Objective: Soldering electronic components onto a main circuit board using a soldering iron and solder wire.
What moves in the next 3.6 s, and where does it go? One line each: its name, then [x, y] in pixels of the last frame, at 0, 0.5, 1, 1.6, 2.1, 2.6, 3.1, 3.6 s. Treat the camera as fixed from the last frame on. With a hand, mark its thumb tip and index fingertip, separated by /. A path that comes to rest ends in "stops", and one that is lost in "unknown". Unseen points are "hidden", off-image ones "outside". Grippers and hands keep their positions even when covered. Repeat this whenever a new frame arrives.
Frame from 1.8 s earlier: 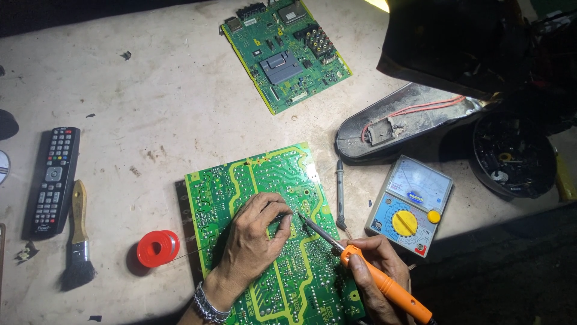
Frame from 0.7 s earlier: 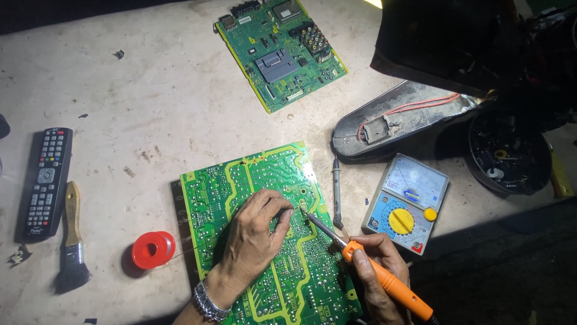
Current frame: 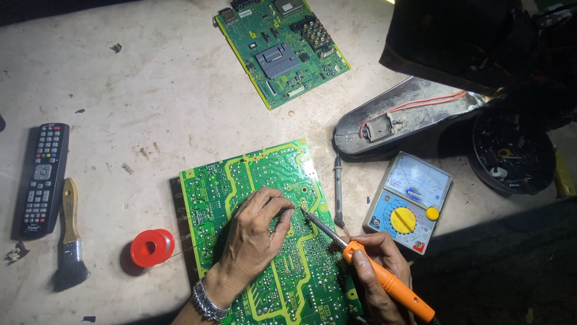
orange soldering iron: [370, 265] [369, 265] [370, 266] [373, 265] [371, 267] [370, 267] [369, 268] [399, 258]
thin silver solder wire: [206, 243] [207, 243] [206, 243] [207, 242] [207, 242] [208, 242] [207, 242] [251, 205]
left hand: [291, 211]/[291, 206] [291, 211]/[290, 207] [291, 212]/[291, 206] [285, 206]/[284, 202] [291, 214]/[290, 208] [291, 212]/[290, 208] [290, 212]/[289, 207] [248, 212]/[245, 207]
right hand: [354, 251]/[353, 243] [353, 251]/[353, 243] [354, 250]/[352, 243] [359, 250]/[356, 243] [357, 252]/[354, 244] [353, 253]/[353, 245] [352, 255]/[352, 246] [381, 243]/[386, 230]

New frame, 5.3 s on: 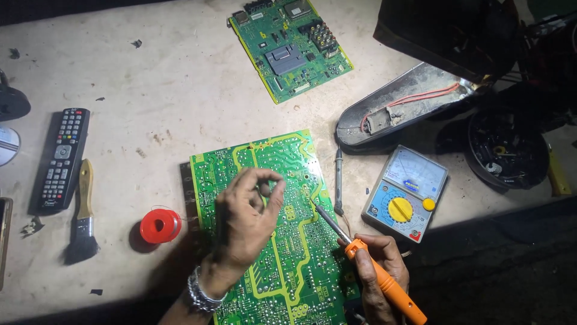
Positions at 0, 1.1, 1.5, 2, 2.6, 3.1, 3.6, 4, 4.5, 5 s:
thin silver solder wire: [213, 215] [224, 238] [222, 232] stops
left hand: [279, 185]/[276, 180] [296, 210]/[294, 207] [298, 207]/[293, 203] stops
right hand: [359, 249]/[357, 240] outside [371, 241]/[363, 238] [363, 240]/[357, 234] [354, 244]/[351, 238] [349, 245]/[347, 239] [364, 246]/[361, 239] [357, 245]/[353, 238] [355, 245]/[351, 239] [354, 247]/[350, 242]

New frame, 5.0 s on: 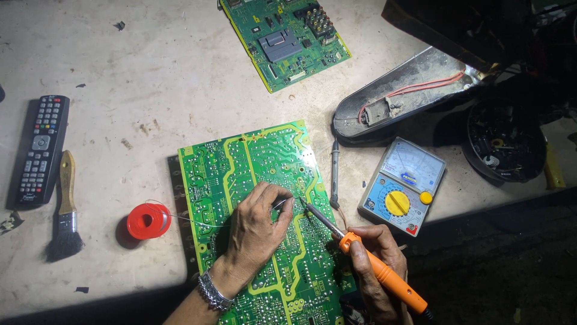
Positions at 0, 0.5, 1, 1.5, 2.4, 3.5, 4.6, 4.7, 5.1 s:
left hand: [291, 200]/[288, 197] [283, 195]/[281, 193] [295, 200]/[294, 196] [295, 200]/[294, 195] [296, 201]/[295, 197] [287, 194]/[288, 183] [293, 194]/[293, 183] stops
right hand: [353, 243]/[349, 237] [359, 245]/[354, 234] [361, 245]/[355, 237] [356, 247]/[351, 237] [354, 248]/[353, 240] [365, 247]/[358, 237] [353, 242]/[349, 233] stops

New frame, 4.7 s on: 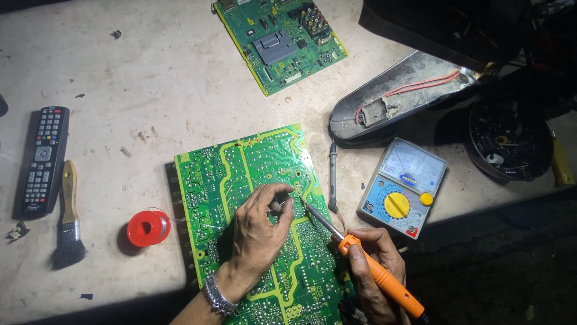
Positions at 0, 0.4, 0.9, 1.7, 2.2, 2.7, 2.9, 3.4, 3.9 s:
orange soldering iron: [362, 258] [361, 257] [361, 256] [362, 255] [370, 268] stops
right hand: [353, 247]/[350, 240] [351, 246]/[348, 238] [350, 247]/[348, 237] [353, 245]/[350, 235] [365, 256]/[360, 245] [358, 256]/[355, 246] stops

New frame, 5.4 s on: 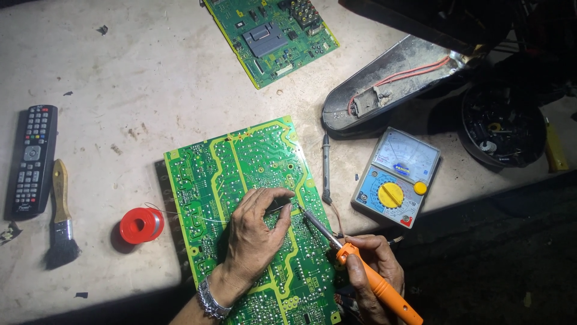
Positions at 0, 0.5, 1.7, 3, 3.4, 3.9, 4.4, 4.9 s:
orange soldering iron: [361, 265] [360, 266] [359, 265] [367, 265] [354, 260] stops
left hand: [289, 205]/[291, 196] [290, 205]/[292, 196] [282, 203]/[286, 192] [277, 200]/[279, 189] stops
right hand: [350, 254]/[348, 245] [347, 255]/[347, 244] [347, 254]/[345, 241] [360, 253]/[357, 241] [346, 249]/[343, 238] [339, 249]/[336, 237] stops

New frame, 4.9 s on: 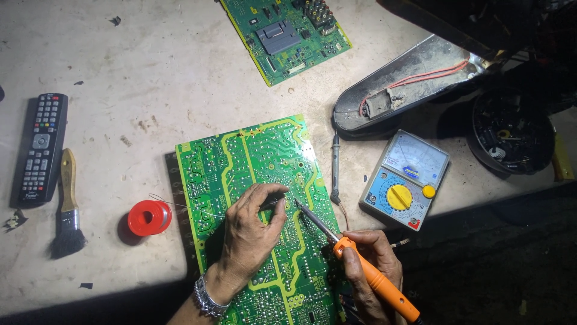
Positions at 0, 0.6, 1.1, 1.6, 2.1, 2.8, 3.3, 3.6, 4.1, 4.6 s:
orange soldering iron: [357, 261] [358, 257] [356, 256] [358, 254] [354, 255] [355, 255] [357, 263] [357, 262] [356, 260] [354, 246]
right hand: [347, 250]/[345, 239] [348, 246]/[345, 235] [346, 247]/[341, 235] [350, 245]/[345, 233] [343, 245]/[340, 233] [345, 245]/[342, 233] [345, 250]/[340, 238] [344, 251]/[341, 239] [344, 251]/[340, 238] [345, 235]/[341, 225]

